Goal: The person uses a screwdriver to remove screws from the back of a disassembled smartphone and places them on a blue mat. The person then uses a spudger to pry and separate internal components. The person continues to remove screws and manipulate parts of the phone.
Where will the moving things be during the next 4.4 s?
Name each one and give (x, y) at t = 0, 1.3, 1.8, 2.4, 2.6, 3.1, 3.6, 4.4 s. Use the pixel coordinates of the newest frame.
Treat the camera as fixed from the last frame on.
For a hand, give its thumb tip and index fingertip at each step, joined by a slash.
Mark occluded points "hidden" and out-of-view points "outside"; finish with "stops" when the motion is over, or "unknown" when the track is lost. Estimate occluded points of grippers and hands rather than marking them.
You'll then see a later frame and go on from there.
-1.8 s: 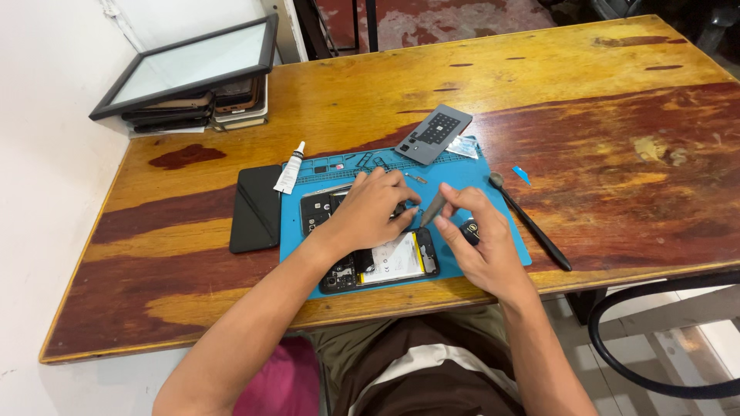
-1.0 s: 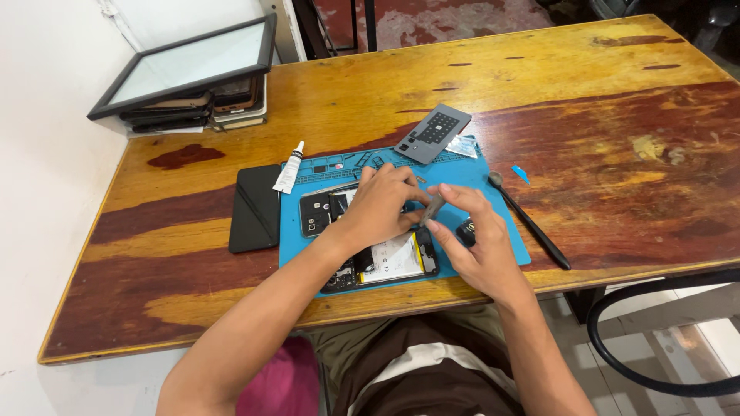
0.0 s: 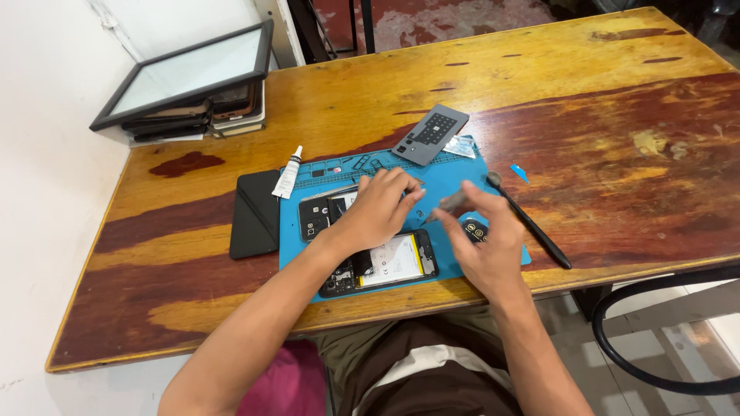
gray precision screwdriver: (449, 205) (465, 202) (464, 203) (466, 202) (467, 201) (471, 223) (438, 239) (474, 211)
left hand: (419, 197)/(416, 194) (421, 191)/(417, 206) (420, 190)/(416, 206) (420, 192)/(415, 208) (421, 194)/(415, 212) (420, 192)/(424, 206) (421, 194)/(420, 212) (424, 253)/(428, 233)
right hand: (439, 213)/(468, 183) (463, 209)/(498, 202) (463, 211)/(497, 205) (463, 210)/(498, 205) (464, 210)/(499, 200) (463, 224)/(492, 192) (431, 249)/(438, 219) (475, 212)/(511, 189)

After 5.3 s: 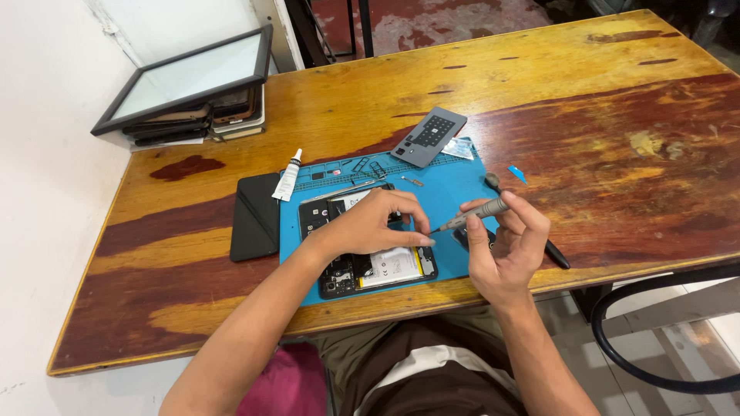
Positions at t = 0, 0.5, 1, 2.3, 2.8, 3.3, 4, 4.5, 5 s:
gray precision screwdriver: (472, 215) (467, 223) (465, 222) (460, 223) (461, 223) (455, 223) (446, 246) (438, 250) (434, 253)
left hand: (427, 247)/(424, 237) (425, 252)/(423, 242) (426, 252)/(423, 242) (426, 254)/(424, 244) (426, 253)/(423, 244) (425, 255)/(423, 245) (413, 194)/(420, 214) stops
right hand: (470, 217)/(507, 195) (466, 224)/(501, 204) (459, 226)/(492, 204) (457, 227)/(488, 207) (457, 227)/(489, 207) (450, 230)/(477, 207) (438, 248)/(453, 231) (436, 260)/(444, 231) (438, 265)/(438, 234)

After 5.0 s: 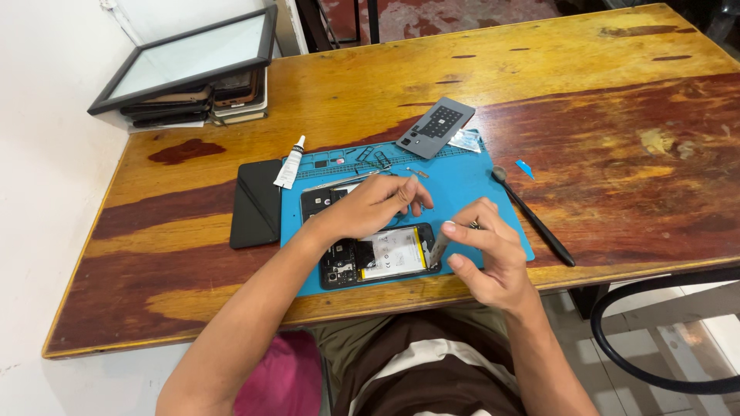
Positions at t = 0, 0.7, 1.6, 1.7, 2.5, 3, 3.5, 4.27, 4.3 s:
gray precision screwdriver: (439, 246) (441, 241) (442, 240) (440, 238) (497, 208) (488, 207) (482, 208) (426, 220) (412, 223)
left hand: (419, 183)/(427, 207) (419, 180)/(427, 206) (418, 220)/(419, 214) (421, 220)/(415, 214) (424, 182)/(420, 195) (433, 191)/(423, 211) (433, 193)/(422, 213) (406, 169)/(405, 174) (402, 167)/(398, 169)
right hand: (443, 258)/(444, 227) (436, 256)/(446, 221) (440, 255)/(449, 227) (437, 252)/(446, 224) (491, 211)/(543, 205) (489, 212)/(534, 212) (481, 213)/(525, 211) (426, 226)/(456, 203) (413, 229)/(438, 204)

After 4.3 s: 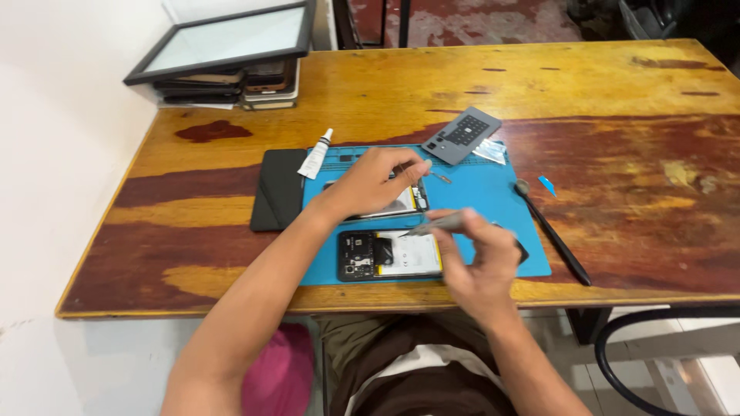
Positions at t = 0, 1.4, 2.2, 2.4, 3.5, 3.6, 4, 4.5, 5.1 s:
gray precision screwdriver: (436, 225) (386, 215) (386, 215) (386, 216) (384, 217) (383, 217) (375, 217) (374, 218) (377, 227)
left hand: (429, 170)/(423, 172) (390, 146)/(383, 152) (391, 148)/(383, 153) (392, 148)/(383, 153) (392, 152)/(382, 155) (392, 151)/(382, 155) (391, 153)/(382, 157) (393, 154)/(383, 158) (435, 213)/(442, 204)
right hand: (435, 231)/(466, 208) (390, 220)/(393, 197) (390, 221)/(391, 197) (390, 221)/(392, 197) (388, 222)/(390, 199) (387, 223)/(391, 199) (381, 228)/(381, 196) (381, 234)/(381, 201) (376, 236)/(380, 212)

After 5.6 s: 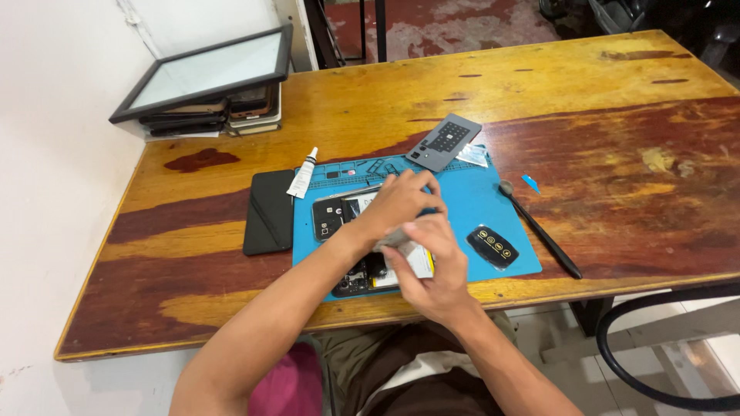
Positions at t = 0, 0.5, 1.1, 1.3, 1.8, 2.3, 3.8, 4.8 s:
gray precision screwdriver: (392, 239) (478, 201) (483, 205) (482, 205) (475, 204) (380, 259) (361, 266) (496, 197)
left hand: (435, 221)/(441, 216) (424, 190)/(425, 190) (423, 187)/(426, 198) (425, 188)/(428, 197) (421, 186)/(435, 195) (385, 149)/(415, 172) (429, 218)/(427, 210) (432, 209)/(425, 207)
right hand: (387, 248)/(408, 226) (472, 208)/(518, 194) (480, 211)/(522, 213) (477, 210)/(521, 213) (476, 210)/(520, 204) (388, 267)/(387, 239) (359, 288)/(358, 257) (491, 202)/(509, 173)

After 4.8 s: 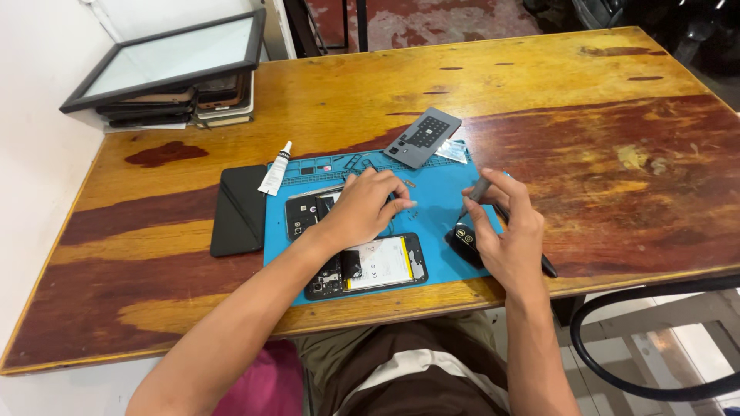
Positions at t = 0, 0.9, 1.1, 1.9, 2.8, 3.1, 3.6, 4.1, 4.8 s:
gray precision screwdriver: (474, 195) (492, 194) (495, 199) (479, 208) (471, 211) (451, 227) (438, 224) (435, 226) (429, 230)
left hand: (410, 206)/(403, 204) (415, 198)/(410, 199) (415, 191)/(412, 205) (421, 198)/(413, 216) (421, 202)/(418, 215) (399, 189)/(400, 183) (383, 178)/(379, 171) (385, 182)/(381, 176) (386, 187)/(382, 183)
right hand: (469, 201)/(487, 171) (489, 193)/(519, 181) (491, 201)/(541, 198) (473, 211)/(523, 206) (463, 218)/(510, 212) (447, 236)/(474, 208) (439, 233)/(457, 204) (432, 237)/(447, 206) (429, 239)/(440, 212)

